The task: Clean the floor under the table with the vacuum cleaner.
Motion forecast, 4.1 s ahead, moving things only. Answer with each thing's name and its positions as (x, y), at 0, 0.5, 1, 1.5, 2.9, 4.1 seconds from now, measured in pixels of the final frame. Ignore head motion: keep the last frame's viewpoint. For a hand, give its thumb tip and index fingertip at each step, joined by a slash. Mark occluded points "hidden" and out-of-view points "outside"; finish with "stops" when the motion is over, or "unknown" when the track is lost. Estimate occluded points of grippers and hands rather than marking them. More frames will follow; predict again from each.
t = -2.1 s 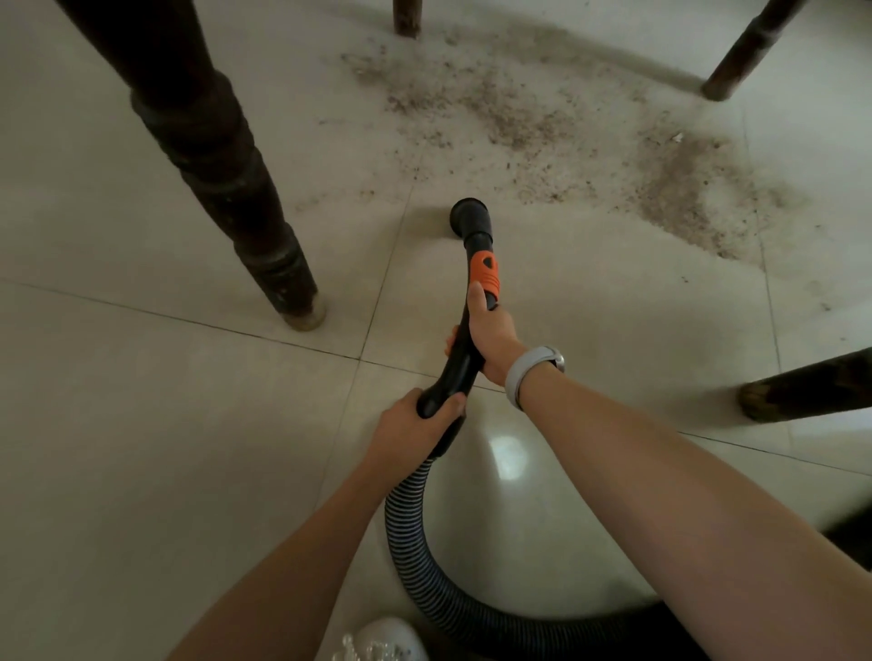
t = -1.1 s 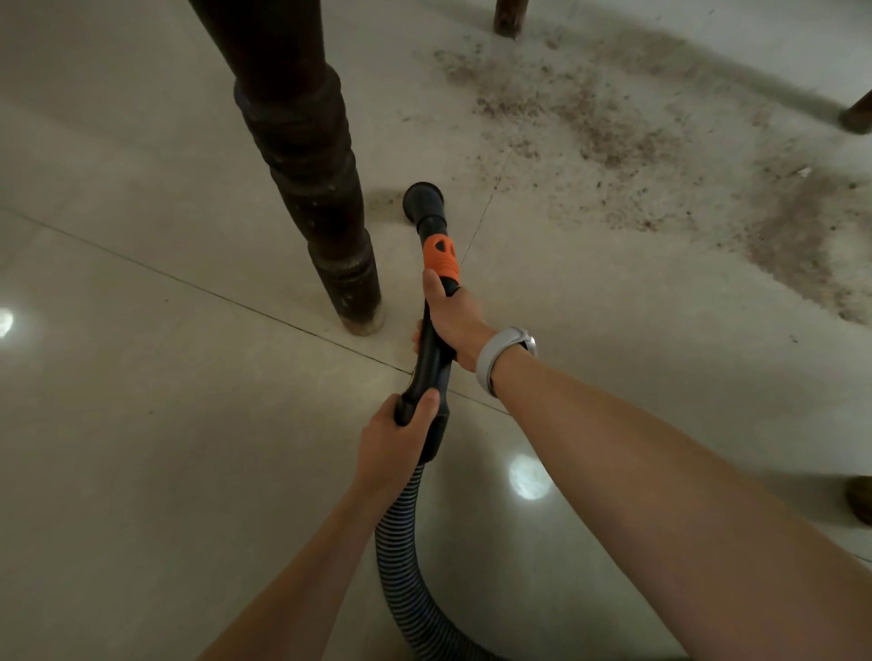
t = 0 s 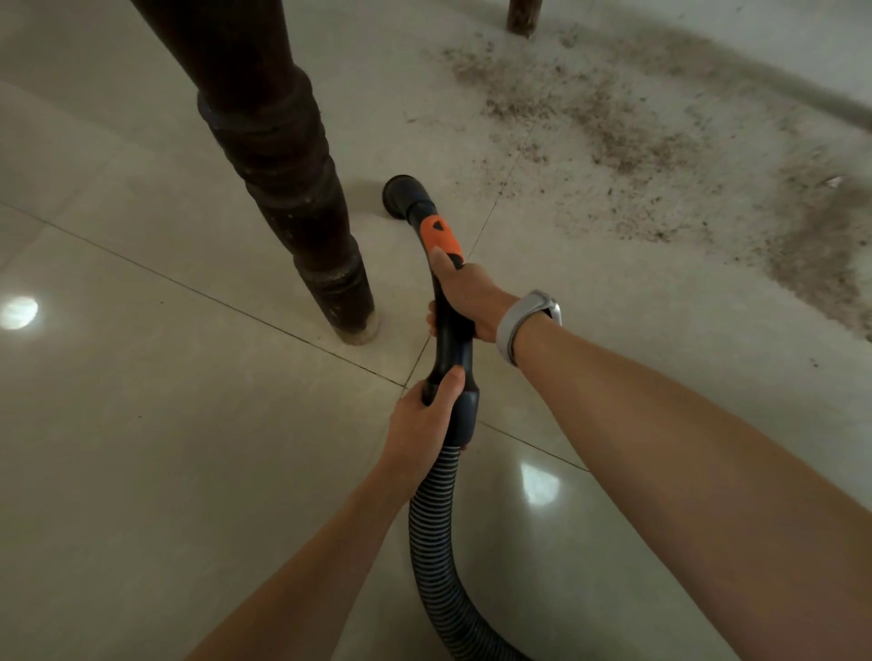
black vacuum hose with orange-collared handle and brush nozzle: (451, 284) (415, 320) (469, 356) (513, 404) (486, 376) (423, 250)
left hand: (458, 369)/(460, 389) (454, 408)/(461, 428) (525, 452)/(522, 470) (521, 491)/(509, 515) (529, 518)/(515, 505) (439, 312)/(430, 329)
right hand: (430, 252)/(435, 287) (386, 294)/(398, 328) (438, 332)/(451, 368) (483, 368)/(490, 420) (460, 347)/(468, 381) (483, 331)/(473, 349)

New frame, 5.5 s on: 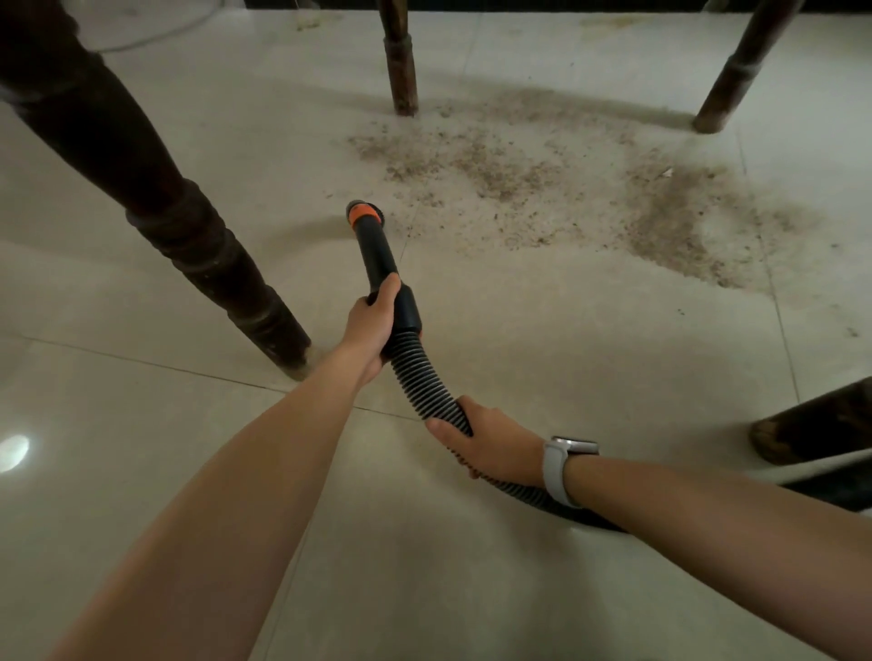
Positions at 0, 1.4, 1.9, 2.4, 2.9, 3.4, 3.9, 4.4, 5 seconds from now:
black vacuum hose with orange-collared handle and brush nozzle: (377, 253) (405, 291) (414, 281) (418, 292) (435, 296) (434, 318) (458, 307) (505, 306) (564, 302)
left hand: (399, 278)/(399, 303) (412, 339)/(413, 358) (422, 328)/(422, 347) (426, 341)/(423, 357) (444, 345)/(437, 359) (434, 377)/(426, 384) (456, 360)/(447, 370) (499, 358)/(483, 368) (552, 359)/(525, 370)
right hand: (422, 420)/(443, 424) (422, 508)/(441, 507) (427, 497)/(444, 492) (434, 506)/(451, 501) (446, 517)/(451, 504) (427, 301)/(427, 319) (437, 299)/(442, 314) (488, 296)/(491, 310) (545, 293)/(543, 308)

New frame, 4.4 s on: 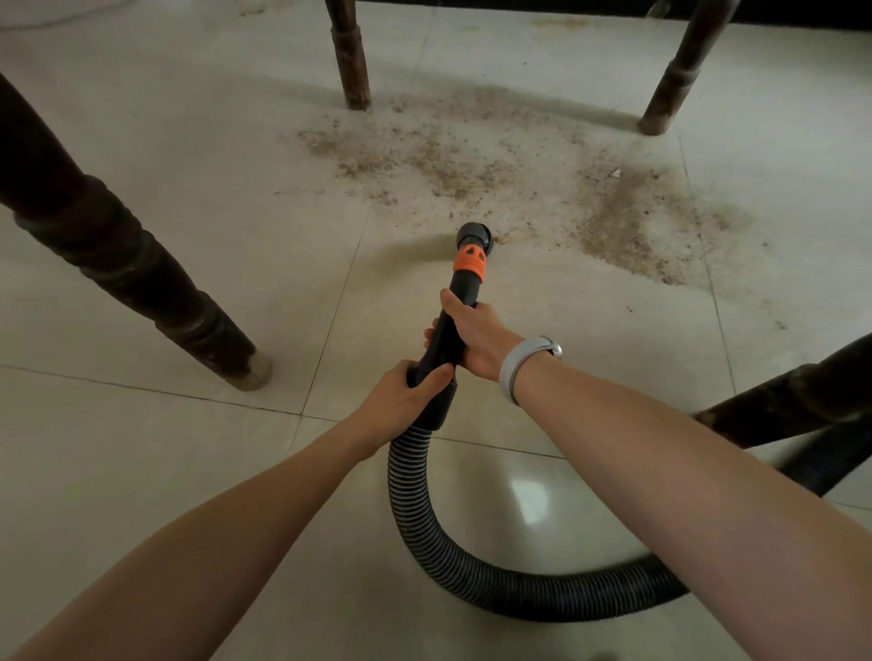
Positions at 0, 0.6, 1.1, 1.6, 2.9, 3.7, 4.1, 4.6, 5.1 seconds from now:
black vacuum hose with orange-collared handle and brush nozzle: (456, 308) (515, 303) (521, 293) (578, 334) (677, 345) (642, 336) (617, 324) (584, 312) (560, 302)
left hand: (450, 363)/(435, 372) (503, 362)/(479, 373) (503, 345)/(472, 367) (541, 386)/(514, 391) (627, 383)/(594, 365) (601, 387)/(574, 372) (576, 381)/(549, 366) (546, 373)/(519, 364) (528, 367)/(504, 363)
right hand: (439, 298)/(442, 313) (496, 295)/(495, 310) (506, 277)/(499, 295) (554, 323)/(557, 333) (659, 322)/(646, 340) (624, 317)/(617, 333) (596, 310)/(592, 325) (562, 301)/(563, 316) (536, 292)/(536, 309)

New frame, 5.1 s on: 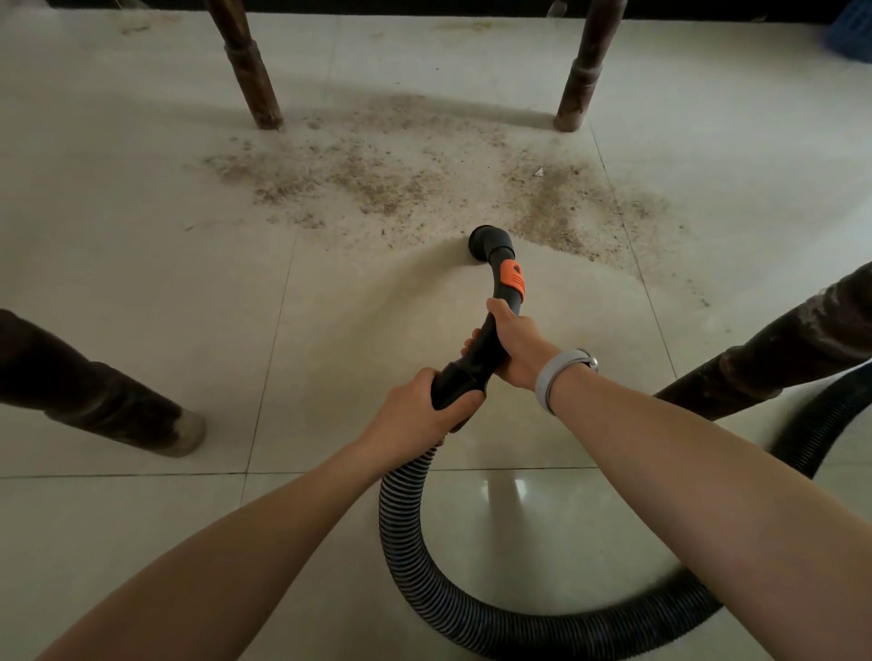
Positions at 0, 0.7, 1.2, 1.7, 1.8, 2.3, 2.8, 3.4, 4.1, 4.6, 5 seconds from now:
black vacuum hose with orange-collared handle and brush nozzle: (501, 316) (475, 304) (425, 312) (342, 324) (318, 325) (292, 317) (310, 297) (362, 293) (438, 281) (486, 283) (515, 278)
left hand: (478, 390)/(454, 388) (460, 378)/(437, 379) (416, 398)/(397, 401) (333, 408)/(328, 417) (304, 404)/(302, 412) (276, 397)/(282, 401) (294, 366)/(306, 392) (344, 363)/(355, 384) (421, 344)/(419, 370) (459, 342)/(455, 366) (482, 334)/(477, 365)
right hand: (477, 307)/(480, 324) (456, 297)/(460, 312) (404, 312)/(409, 328) (318, 318)/(325, 341) (308, 318)/(312, 338) (274, 333)/(281, 340) (294, 306)/(298, 311) (343, 305)/(348, 308) (419, 292)/(421, 295) (462, 291)/(463, 295) (491, 285)/(492, 293)

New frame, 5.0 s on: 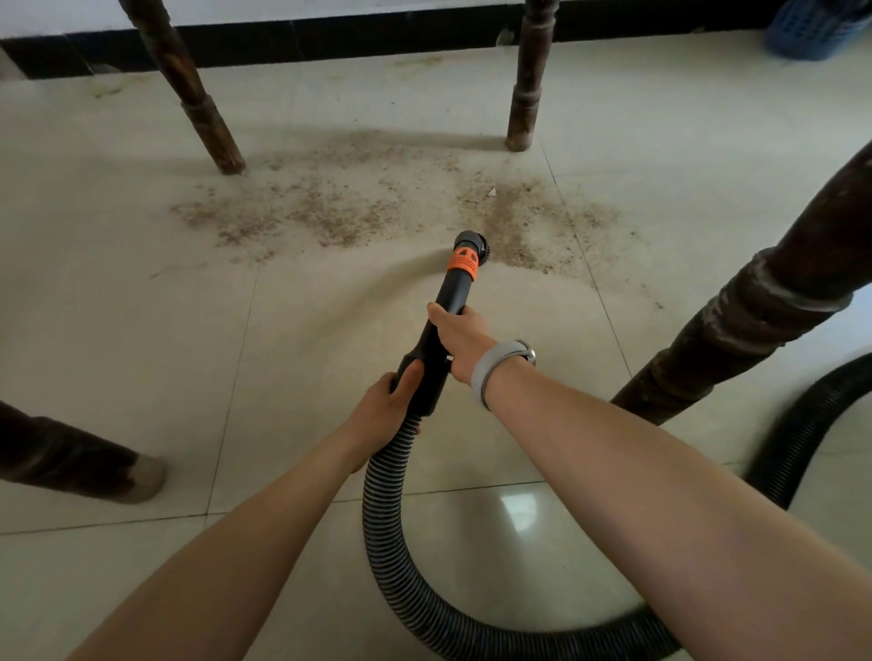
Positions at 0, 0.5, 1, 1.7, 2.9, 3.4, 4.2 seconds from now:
black vacuum hose with orange-collared handle and brush nozzle: (450, 300) (468, 299) (491, 300) (521, 307) (550, 310) (534, 307) (407, 359)
left hand: (417, 357)/(420, 387) (435, 353)/(435, 383) (452, 352)/(452, 382) (480, 352)/(474, 385) (510, 351)/(494, 378) (501, 355)/(480, 379) (368, 422)/(376, 440)
right hand: (428, 308)/(435, 315) (447, 304)/(452, 310) (469, 305)/(472, 312) (500, 311)/(501, 315) (535, 311)/(531, 318) (520, 310)/(516, 317) (398, 340)/(396, 351)

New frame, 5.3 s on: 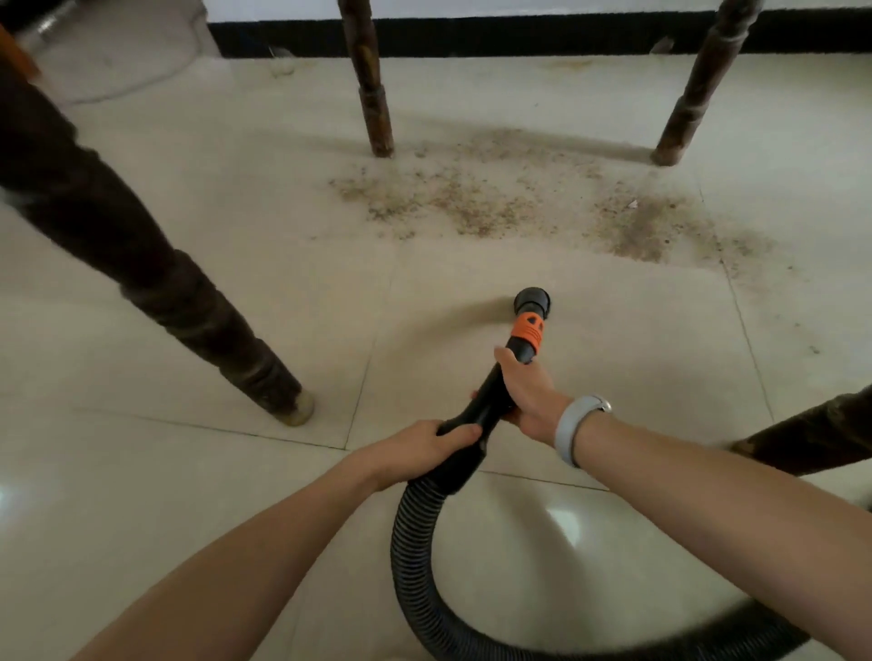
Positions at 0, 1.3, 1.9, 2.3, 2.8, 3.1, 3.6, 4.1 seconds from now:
black vacuum hose with orange-collared handle and brush nozzle: (507, 372) hidden hidden hidden hidden outside outside outside

